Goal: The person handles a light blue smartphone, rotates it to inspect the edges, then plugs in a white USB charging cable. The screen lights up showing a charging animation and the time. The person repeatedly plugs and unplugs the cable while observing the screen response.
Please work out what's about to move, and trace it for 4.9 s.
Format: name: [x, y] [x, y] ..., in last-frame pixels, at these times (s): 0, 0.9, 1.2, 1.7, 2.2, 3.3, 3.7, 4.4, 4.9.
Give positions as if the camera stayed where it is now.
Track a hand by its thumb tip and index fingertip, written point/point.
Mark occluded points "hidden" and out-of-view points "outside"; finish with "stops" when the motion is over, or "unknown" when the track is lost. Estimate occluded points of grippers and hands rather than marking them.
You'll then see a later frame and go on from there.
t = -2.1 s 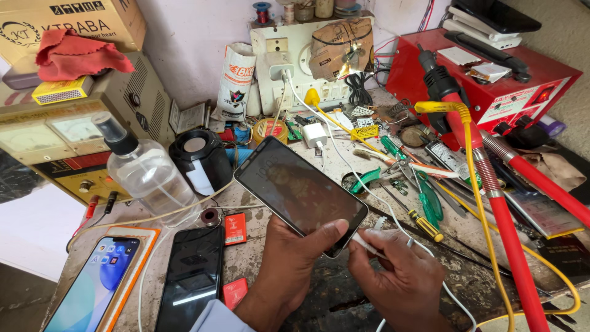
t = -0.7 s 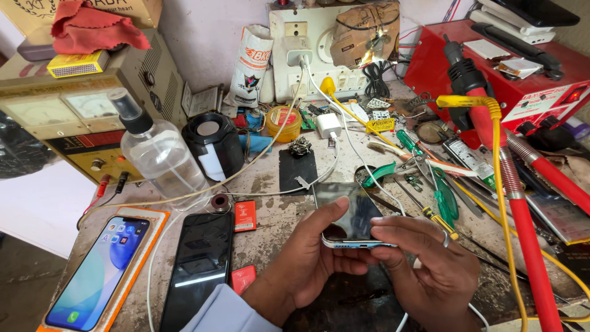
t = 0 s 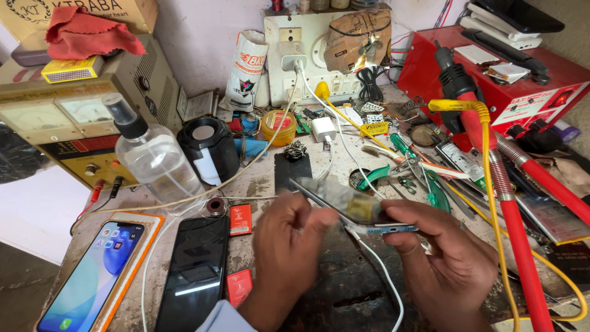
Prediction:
light blue smartphone: [350, 207] [359, 246] [359, 250] [357, 241] [362, 246] [371, 247] [373, 250] [362, 252] [362, 253]
left hand: [337, 210]/[307, 222] [377, 263]/[360, 238] [378, 263]/[363, 242] [363, 253]/[355, 228] [370, 257]/[360, 235] [383, 268]/[371, 240] [383, 275]/[370, 241] [379, 272]/[362, 242] [379, 267]/[365, 240]
right hand: [389, 229]/[399, 208] [381, 255]/[381, 240] [377, 254]/[379, 241] [375, 247]/[377, 232] [378, 250]/[378, 238] [398, 258]/[390, 242] [399, 260]/[392, 243] [395, 264]/[388, 245] [384, 258]/[382, 243]

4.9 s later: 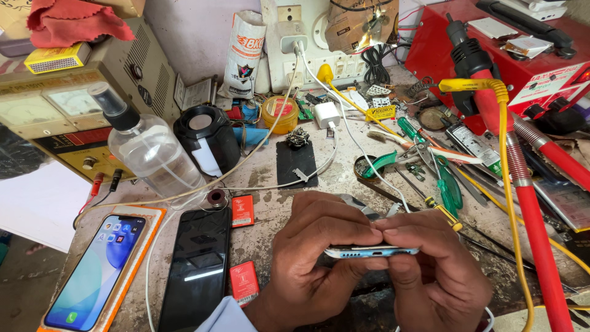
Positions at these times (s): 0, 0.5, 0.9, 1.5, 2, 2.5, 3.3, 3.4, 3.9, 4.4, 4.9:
light blue smartphone: [369, 247] [369, 246] [333, 205] [325, 203] [311, 201] [310, 201] [315, 200] [323, 203] [369, 167] [351, 182] [349, 184]
white USB charging cable: [398, 194] [398, 194] [398, 194] [409, 210] [412, 227] [417, 227] [440, 303] [442, 316] [387, 284] [375, 288] [375, 292]
left hand: [388, 263]/[371, 234] [387, 260]/[374, 238] [351, 218]/[336, 202] [333, 220]/[339, 209] [343, 235]/[355, 220] [352, 235]/[362, 226] [365, 255]/[372, 247] [372, 275]/[373, 271] [321, 198]/[317, 155] [323, 188]/[345, 201] [318, 184]/[340, 199]
right hand: [393, 253]/[390, 236] [389, 247]/[390, 234] [401, 202]/[397, 185] [388, 231]/[383, 211] [389, 246]/[387, 224] [389, 247]/[391, 231] [424, 228]/[406, 210] [433, 213]/[392, 209] [407, 198]/[382, 199] [391, 212]/[369, 208] [387, 214]/[364, 204]

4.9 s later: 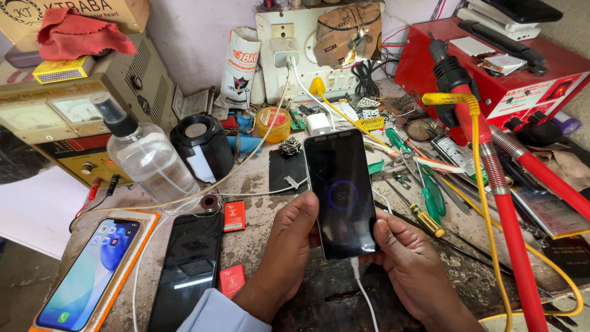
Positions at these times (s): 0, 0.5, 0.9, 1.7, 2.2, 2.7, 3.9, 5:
light blue smartphone: [342, 195] [342, 188] [344, 187] [304, 169] [308, 173] [308, 172] [300, 183] [301, 182]
white USB charging cable: [366, 298] [368, 297] [370, 299] [424, 252] stops
left hand: [312, 194]/[334, 209] [357, 254]/[326, 166] [358, 253]/[324, 170] [341, 221]/[317, 184] [340, 219]/[318, 190] [339, 217]/[318, 187] [291, 189]/[308, 192] [323, 200]/[327, 205]
right hand: [379, 223]/[357, 213] [380, 216]/[363, 212] [387, 216]/[369, 218] [341, 233]/[347, 228] [343, 233]/[358, 230] [345, 230]/[358, 227] [334, 236]/[342, 219] [343, 232]/[351, 215]

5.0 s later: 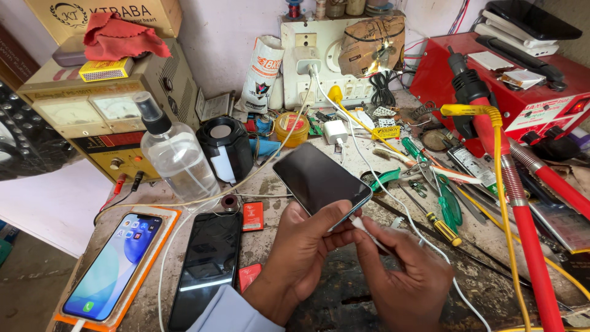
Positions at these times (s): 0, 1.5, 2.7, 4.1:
light blue smartphone: [321, 184] [315, 171] [347, 186] [350, 186]
white USB charging cable: [444, 256] [447, 258] [379, 302] [376, 301]
left hand: [342, 202]/[344, 208] [354, 217]/[337, 190] [366, 252]/[348, 197] [365, 251]/[346, 190]
right hand: [360, 235]/[369, 218] [363, 235]/[370, 230] [385, 243]/[376, 253] [376, 247]/[372, 251]

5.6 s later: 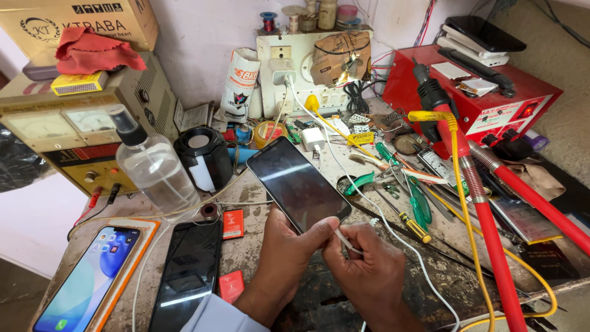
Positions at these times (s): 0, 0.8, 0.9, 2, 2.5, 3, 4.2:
left hand: [332, 222]/[319, 201] [332, 221]/[324, 207] [331, 219]/[318, 201] [323, 215]/[306, 191] [325, 213]/[311, 199] [317, 206]/[311, 201] [315, 206]/[312, 203]
right hand: [328, 234]/[341, 235] [329, 238]/[339, 233] [330, 237]/[340, 233] [333, 236]/[340, 222] [342, 227]/[345, 214] [336, 237]/[341, 220] [332, 238]/[338, 222]

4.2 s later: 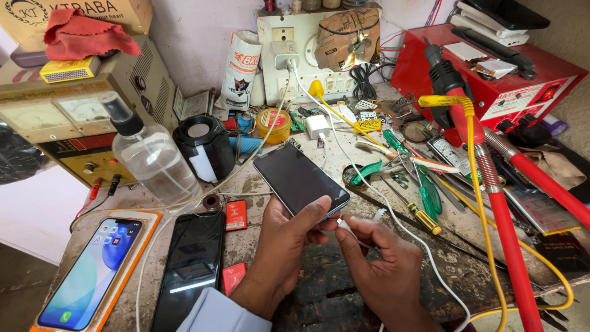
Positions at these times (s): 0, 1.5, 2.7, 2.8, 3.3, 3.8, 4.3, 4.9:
light blue smartphone: [301, 183] [298, 173] [300, 178] [301, 178] [295, 170] [297, 175] stops
left hand: [324, 198]/[320, 195] [336, 210]/[320, 195] [330, 206]/[319, 197] [329, 206]/[320, 197] [334, 212]/[321, 197] [325, 203]/[311, 186] [329, 206]/[312, 182] [337, 211]/[308, 182]
right hand: [341, 231]/[347, 215] [340, 230]/[349, 224] [339, 232]/[351, 230] [338, 232]/[349, 229] [339, 233]/[349, 228] [339, 236]/[348, 221] [339, 234]/[348, 220] [340, 232]/[350, 227]

